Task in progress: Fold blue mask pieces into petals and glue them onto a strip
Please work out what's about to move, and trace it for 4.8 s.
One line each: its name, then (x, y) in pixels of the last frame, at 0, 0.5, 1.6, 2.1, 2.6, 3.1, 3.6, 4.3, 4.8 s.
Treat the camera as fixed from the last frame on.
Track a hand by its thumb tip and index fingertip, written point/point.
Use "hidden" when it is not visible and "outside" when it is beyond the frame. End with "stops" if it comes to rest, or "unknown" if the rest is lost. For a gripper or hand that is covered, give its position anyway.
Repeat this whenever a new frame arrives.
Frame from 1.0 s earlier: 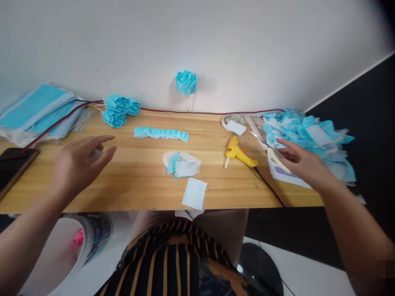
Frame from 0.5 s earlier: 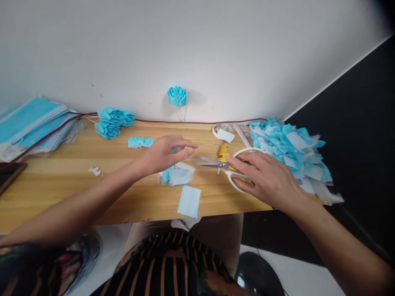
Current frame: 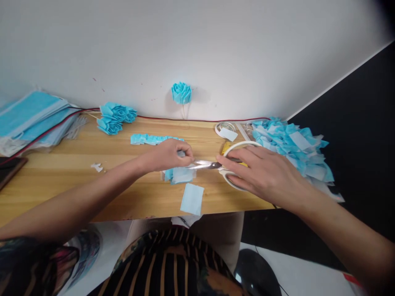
white-handled scissors: (222, 165) (222, 159) (221, 152) (261, 145) (258, 155) stops
small blue and white mask piece: (181, 154) (176, 146) hidden (146, 152) (165, 149) (191, 135) (199, 138) (197, 138) (199, 148)
left hand: (190, 160)/(189, 164) (182, 152)/(186, 156) (200, 154)/(192, 155) (165, 141)/(164, 137) (162, 117)/(177, 127) (113, 141)/(106, 144) (85, 161)/(79, 160) (80, 150)/(63, 164) (88, 148)/(96, 160)
right hand: (230, 169)/(220, 159) (232, 162)/(221, 154) (230, 156)/(220, 148) (264, 150)/(265, 141) (197, 151)/(197, 142) (192, 133)/(191, 123) (202, 135)/(201, 127) (202, 135)/(200, 129) (202, 141)/(198, 136)

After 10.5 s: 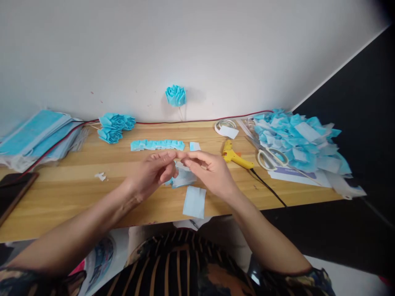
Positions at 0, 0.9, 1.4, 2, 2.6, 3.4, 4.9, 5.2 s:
left hand: (178, 151)/(186, 161) (179, 158)/(188, 161) (178, 167)/(191, 153) (178, 157)/(179, 163) (175, 186)/(171, 190) (83, 164)/(89, 175) (169, 150)/(168, 137) (188, 146)/(187, 150)
right hand: (185, 161)/(177, 156) (190, 162)/(183, 167) (195, 154)/(189, 158) (182, 163)/(176, 169) (176, 183)/(184, 190) (194, 146)/(192, 143) (189, 144)/(190, 121) (190, 140)/(192, 119)

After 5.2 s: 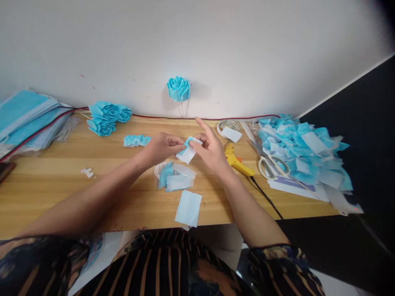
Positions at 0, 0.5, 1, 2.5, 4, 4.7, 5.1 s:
small blue and white mask piece: (189, 150) (182, 134) (184, 133) (185, 138) (183, 149) (186, 144) (186, 146)
left hand: (187, 147)/(185, 151) (180, 134)/(176, 140) (181, 136)/(177, 142) (184, 144)/(179, 152) (186, 140)/(182, 151) stops
right hand: (190, 141)/(194, 118) (184, 151)/(181, 137) (185, 147)/(183, 148) (186, 144)/(188, 127) (189, 145)/(185, 146) (187, 142)/(187, 130) (187, 145)/(186, 132)

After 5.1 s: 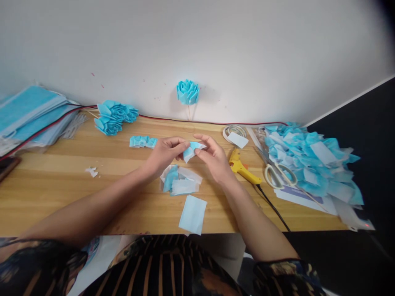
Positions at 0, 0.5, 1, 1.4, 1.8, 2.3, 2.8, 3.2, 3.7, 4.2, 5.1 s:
yellow hot glue gun: (241, 168) (241, 168) (239, 165) (253, 163) (230, 163) (228, 163) (227, 163) (236, 172) (242, 174) stops
left hand: (192, 144)/(189, 152) (190, 139)/(185, 151) (187, 136)/(183, 146) (186, 135)/(182, 144) (191, 139)/(186, 146) (192, 139)/(188, 148) (192, 140)/(187, 148) (185, 135)/(184, 142) (192, 139)/(186, 151) (195, 143)/(188, 156) (196, 152)/(193, 151)
right hand: (194, 149)/(194, 136) (222, 141)/(220, 125) (245, 175)/(236, 158) (252, 159)/(241, 162) (228, 162)/(218, 170) (225, 160)/(218, 169) (218, 166)/(212, 153) (229, 174)/(232, 147) (232, 159)/(232, 132) (196, 150)/(195, 128) (196, 145)/(194, 128)

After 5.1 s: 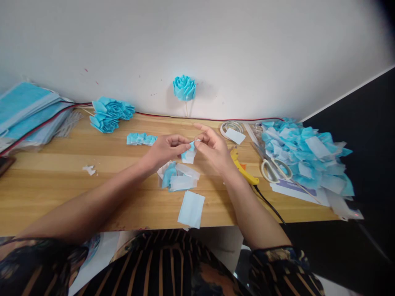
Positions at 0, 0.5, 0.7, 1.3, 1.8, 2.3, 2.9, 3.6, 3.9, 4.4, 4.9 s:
yellow hot glue gun: (241, 169) (241, 169) (241, 169) (241, 169) (241, 169) (241, 169) (237, 166) (260, 172) (250, 173) (245, 173) (243, 174)
small blue and white mask piece: (189, 152) (183, 136) (188, 136) (190, 138) (189, 137) (190, 138) (194, 139) (201, 159) (203, 164) (202, 163) (201, 158)
left hand: (193, 148)/(190, 147) (183, 133)/(182, 139) (188, 137)/(187, 142) (189, 139)/(188, 145) (190, 141)/(187, 146) (191, 143)/(186, 148) (191, 145)/(188, 150) (198, 160)/(192, 162) (200, 164)/(196, 165) (199, 163)/(195, 165) (197, 162)/(193, 165)
right hand: (193, 141)/(191, 125) (186, 154)/(181, 146) (191, 145)/(189, 146) (194, 143)/(194, 145) (194, 143)/(195, 144) (199, 138)/(201, 132) (244, 176)/(236, 158) (263, 175)/(237, 164) (254, 177)/(227, 163) (241, 177)/(223, 168) (236, 182)/(226, 174)

